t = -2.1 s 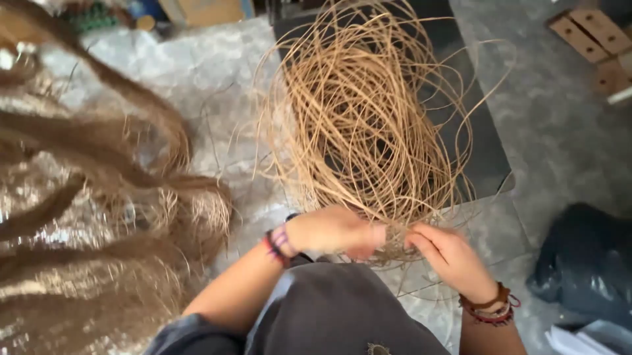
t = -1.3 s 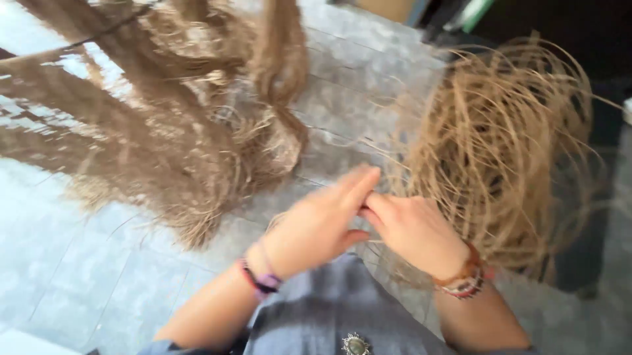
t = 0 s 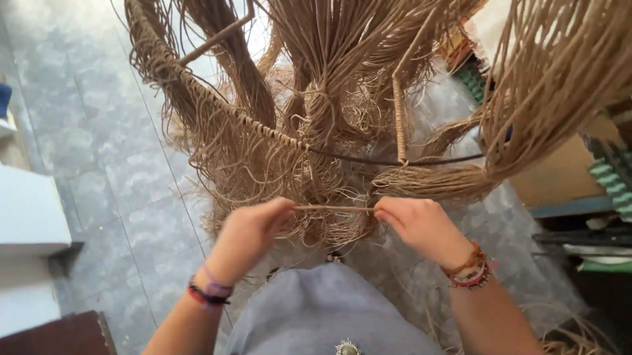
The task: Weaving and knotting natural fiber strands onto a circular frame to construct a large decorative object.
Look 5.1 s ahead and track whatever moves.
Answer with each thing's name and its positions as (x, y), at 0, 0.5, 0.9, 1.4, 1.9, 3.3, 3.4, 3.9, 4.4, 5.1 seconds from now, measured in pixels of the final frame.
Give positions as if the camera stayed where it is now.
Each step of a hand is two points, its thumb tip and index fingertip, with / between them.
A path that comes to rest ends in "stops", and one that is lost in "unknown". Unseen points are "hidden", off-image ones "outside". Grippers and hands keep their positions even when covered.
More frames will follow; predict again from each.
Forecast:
tan fiber strand: (334, 208) (332, 202) (331, 142) (370, 158) (376, 177) (346, 188) (344, 197) (338, 186) (332, 189) (331, 188)
left hand: (291, 215)/(298, 211) (280, 220)/(287, 216) (349, 224)/(353, 214) (349, 171)/(345, 166) (377, 189)/(377, 188) (352, 210)/(351, 210) (333, 252)/(328, 251) (347, 226)/(347, 224) (329, 239)/(320, 242) (319, 242)/(311, 239)
right hand: (376, 212)/(383, 217) (388, 198)/(384, 195) (377, 143)/(377, 133) (374, 176)/(378, 148) (372, 202)/(380, 204) (355, 201)/(352, 195) (352, 201)/(349, 195) (346, 202)/(339, 194) stops

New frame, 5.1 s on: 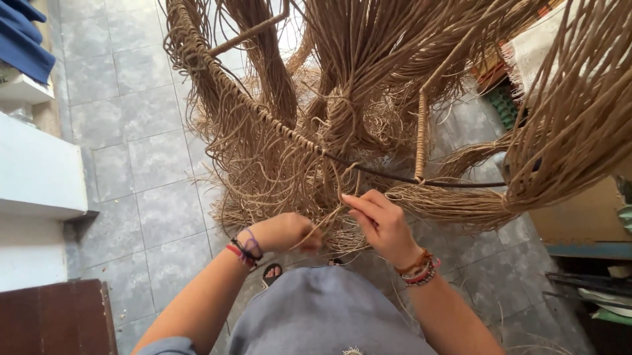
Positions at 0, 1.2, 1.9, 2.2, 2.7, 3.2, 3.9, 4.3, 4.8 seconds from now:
tan fiber strand: (340, 194) (337, 183) (332, 176) (334, 179) (325, 187) (330, 181) (334, 184) (334, 165) (337, 165)
left hand: (321, 247)/(313, 243) (288, 121)/(301, 162) (289, 79)/(290, 118) (299, 77)/(300, 113) (288, 183)/(307, 213) (296, 168)/(295, 201) (324, 168)/(350, 174) (330, 167)/(347, 180) (340, 169)/(346, 190)
right hand: (353, 209)/(342, 198) (353, 206)/(343, 201) (348, 221)/(343, 206) (347, 223)/(337, 217) (329, 229)/(331, 238) (346, 176)/(351, 172) (351, 165)/(345, 161) stops

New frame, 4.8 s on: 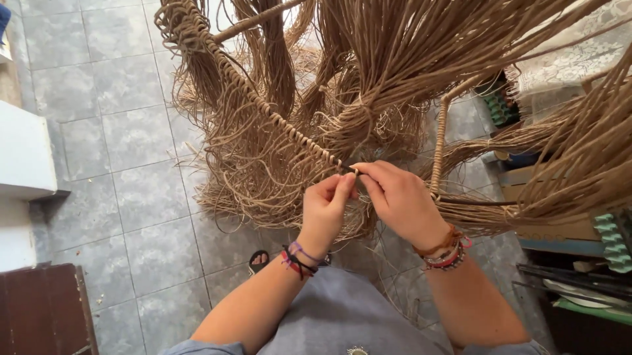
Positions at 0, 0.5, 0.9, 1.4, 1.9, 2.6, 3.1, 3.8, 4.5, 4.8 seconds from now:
tan fiber strand: (354, 173) (342, 161) (339, 172) hidden hidden hidden hidden hidden hidden hidden
left hand: (353, 175)/(359, 197) (342, 158)/(354, 174) (312, 205)/(323, 205) (361, 343)/(351, 345) outside outside outside outside outside outside
right hand: (363, 174)/(355, 167) (363, 171)/(372, 163) (353, 200)/(357, 165) outside/(379, 354) outside outside outside outside outside outside

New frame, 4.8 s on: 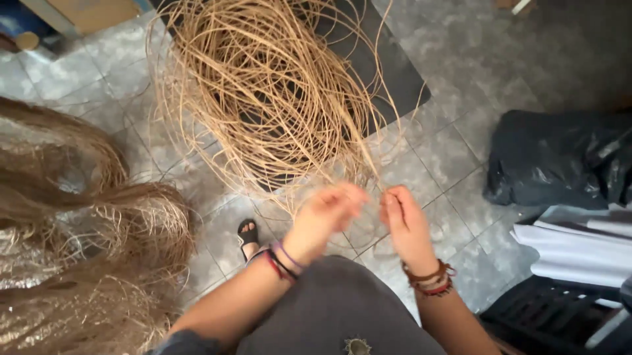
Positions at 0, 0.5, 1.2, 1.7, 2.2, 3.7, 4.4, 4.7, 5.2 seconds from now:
tan fiber strand: (375, 177) (391, 188) (419, 192) (424, 199) (419, 216) (425, 189) (342, 231) (315, 279) outside
left hand: (358, 196)/(360, 206) (394, 221)/(399, 226) (402, 201)/(410, 209) (382, 192)/(391, 201) (343, 158)/(357, 172) (406, 176)/(415, 195) (294, 214)/(318, 212) (266, 288)/(284, 312) outside
right hand: (393, 194)/(383, 202) (401, 200)/(393, 206) (431, 210)/(422, 213) (437, 221)/(428, 224) (467, 228)/(460, 232) (442, 217)/(432, 217) (391, 245)/(385, 257) (357, 273)/(357, 283) (274, 344)/(274, 346)

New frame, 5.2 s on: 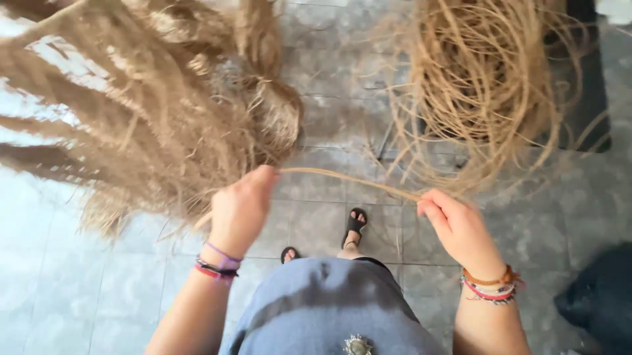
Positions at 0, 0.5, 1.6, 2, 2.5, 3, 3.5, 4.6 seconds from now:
tan fiber strand: (351, 178) (243, 178) (211, 66) (211, 43) (209, 30) outside (134, 11) outside
left hand: (275, 182)/(272, 184) (181, 209)/(179, 214) (222, 71)/(182, 44) (189, 62)/(191, 50) (189, 52)/(189, 44) (180, 4)/outside (203, 17)/outside outside
right hand: (424, 205)/(419, 209) (311, 174)/(313, 181) (227, 61)/(232, 61) (232, 30)/(245, 41) (232, 5)/(244, 12) outside outside outside

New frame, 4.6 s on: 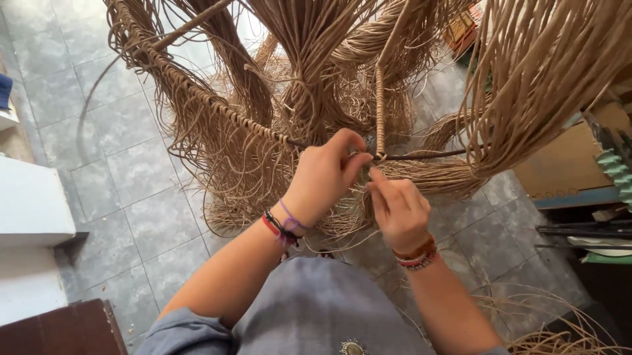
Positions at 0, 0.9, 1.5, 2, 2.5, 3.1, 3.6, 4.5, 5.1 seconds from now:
tan fiber strand: (365, 166) (347, 172) (351, 175) (350, 185) (349, 183) (339, 184) (311, 167) (307, 159) (302, 167)
left hand: (368, 156)/(360, 149) (324, 229)/(319, 191) (353, 192)/(356, 180) (316, 225)/(315, 228) (346, 222)/(344, 220) (285, 242)/(269, 231) (274, 136)/(295, 168) (224, 62)/(247, 97) (259, 175)/(256, 214)
right hand: (373, 182)/(373, 171) (350, 188)/(345, 201) (352, 191)/(349, 205) (353, 189)/(349, 203) (350, 192)/(349, 204) (336, 195)/(329, 202) (331, 179)/(332, 177) (318, 194)/(310, 196) (316, 167)/(324, 150)

